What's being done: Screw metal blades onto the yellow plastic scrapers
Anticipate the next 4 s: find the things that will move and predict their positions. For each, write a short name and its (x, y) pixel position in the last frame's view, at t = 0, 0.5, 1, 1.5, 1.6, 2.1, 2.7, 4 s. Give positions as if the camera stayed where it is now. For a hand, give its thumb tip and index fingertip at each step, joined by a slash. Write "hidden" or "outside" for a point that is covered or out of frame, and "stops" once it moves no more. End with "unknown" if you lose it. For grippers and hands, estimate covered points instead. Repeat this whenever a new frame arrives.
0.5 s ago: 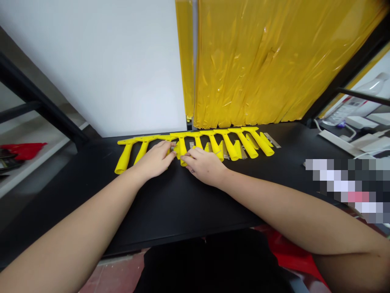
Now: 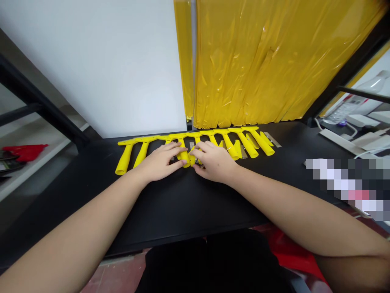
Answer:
left hand: (186, 163)/(186, 150) (187, 167)/(185, 152) (187, 167)/(185, 152) (188, 167)/(186, 152) (188, 168)/(186, 151) (175, 154)/(175, 150) (183, 164)/(176, 148) (160, 145)/(158, 140)
right hand: (196, 164)/(192, 157) (203, 161)/(200, 160) (203, 162)/(199, 160) (204, 163)/(200, 160) (204, 163)/(200, 160) (205, 165)/(200, 161) (205, 165)/(201, 161) (205, 163)/(201, 158)

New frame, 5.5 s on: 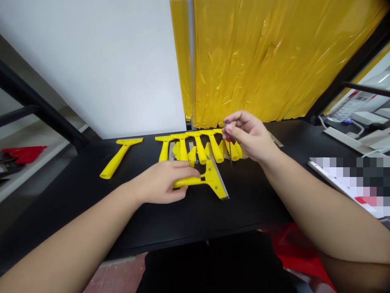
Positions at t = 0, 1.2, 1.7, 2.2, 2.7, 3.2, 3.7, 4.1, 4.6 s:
small purple-handled screwdriver: (230, 140) (211, 157) (214, 155) (215, 154) (214, 155) stops
metal scraper blade: (221, 179) (221, 185) stops
left hand: (183, 185)/(199, 178) (194, 190)/(210, 189) stops
right hand: (224, 128)/(225, 124) (208, 153)/(216, 148) (215, 140)/(215, 143) (214, 134)/(216, 145) (214, 134)/(215, 145) (213, 136)/(218, 145) (213, 137)/(217, 146) (213, 139)/(217, 145) (213, 141)/(215, 149)

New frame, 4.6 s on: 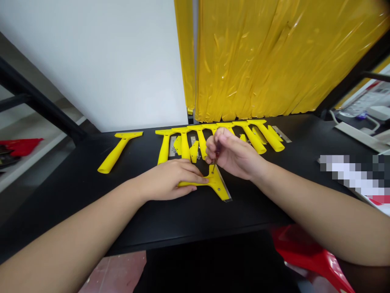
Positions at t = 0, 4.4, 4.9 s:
small purple-handled screwdriver: (217, 153) (228, 155) (228, 154)
right hand: (218, 135)/(220, 144) (237, 138)/(232, 147) (238, 141)/(231, 145)

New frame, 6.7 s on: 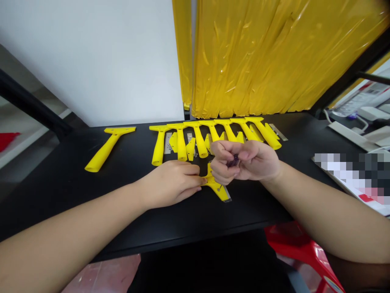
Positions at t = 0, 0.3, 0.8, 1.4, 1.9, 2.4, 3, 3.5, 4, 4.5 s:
left hand: (201, 188)/(207, 185) (200, 188)/(206, 186) (200, 188)/(203, 186) (199, 186)/(201, 186) (199, 186)/(199, 186) (198, 186)/(198, 186) (198, 186)/(199, 186) (198, 186)/(200, 186) stops
right hand: (238, 158)/(235, 159) (230, 165)/(229, 163) (239, 180)/(232, 182) (226, 152)/(224, 181) (223, 145)/(227, 175) (225, 143)/(225, 178) (229, 151)/(225, 177) (230, 149)/(220, 171) (229, 151)/(223, 177) (231, 152)/(215, 177)

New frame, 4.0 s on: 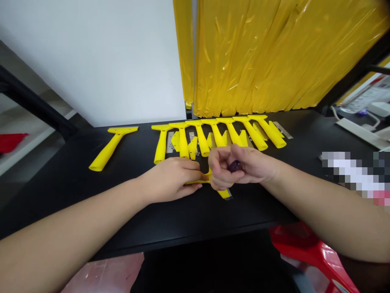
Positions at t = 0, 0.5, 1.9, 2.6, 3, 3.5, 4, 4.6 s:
yellow plastic scraper handle: (203, 180) (203, 180) (204, 180) (205, 172) stops
small purple-handled screwdriver: (233, 168) (227, 166) (243, 169) (224, 150) (224, 155) (225, 157) (228, 153) (228, 146)
metal scraper blade: (230, 194) (229, 192) (225, 183) (222, 173) (224, 175) (223, 172) (226, 170) (238, 173)
yellow plastic clamp plate: (224, 193) (224, 192) (219, 182) (215, 174) (216, 175) (217, 174) (215, 176) (214, 178)
left hand: (200, 184)/(203, 184) (201, 185)/(205, 185) (201, 185)/(207, 182) (198, 178)/(203, 176) (199, 179)/(203, 177) (200, 180)/(203, 177) (197, 181)/(198, 180) (196, 180)/(197, 181)
right hand: (231, 148)/(226, 175) (234, 149)/(218, 174) (229, 141)/(229, 157) (219, 169)/(221, 159) (219, 174)/(223, 166) (223, 174)/(226, 166) (227, 171)/(229, 162) (221, 162)/(224, 157)

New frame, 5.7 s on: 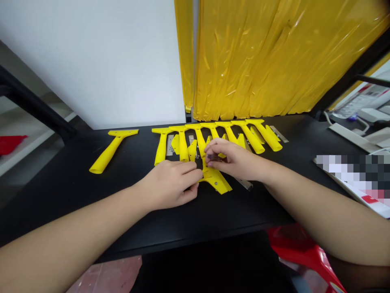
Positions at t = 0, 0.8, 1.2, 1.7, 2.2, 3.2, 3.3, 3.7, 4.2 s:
yellow plastic scraper handle: (204, 177) (196, 166) (197, 166) (197, 166) (195, 164) (189, 165) (194, 165) (232, 113) (230, 112)
small purple-handled screwdriver: (215, 155) (221, 152) (217, 161) (212, 164) (219, 165) (217, 157) (214, 160) (245, 120) (244, 120)
yellow plastic clamp plate: (216, 181) (218, 176) (221, 180) (222, 182) (220, 179) (233, 186) (233, 186) (233, 186) (213, 166)
left hand: (196, 181)/(196, 183) (186, 176)/(188, 174) (187, 175)/(189, 174) (188, 175)/(189, 175) (187, 174)/(187, 173) (192, 155)/(182, 153) (194, 152)/(181, 149) (211, 169)/(211, 158) (244, 196)/(252, 181)
right hand: (208, 164)/(209, 164) (214, 167)/(214, 164) (207, 177)/(208, 168) (208, 172)/(208, 173) (218, 174)/(216, 176) (206, 176)/(209, 163) (202, 184)/(204, 164) (234, 141)/(229, 130) (241, 131)/(233, 122)

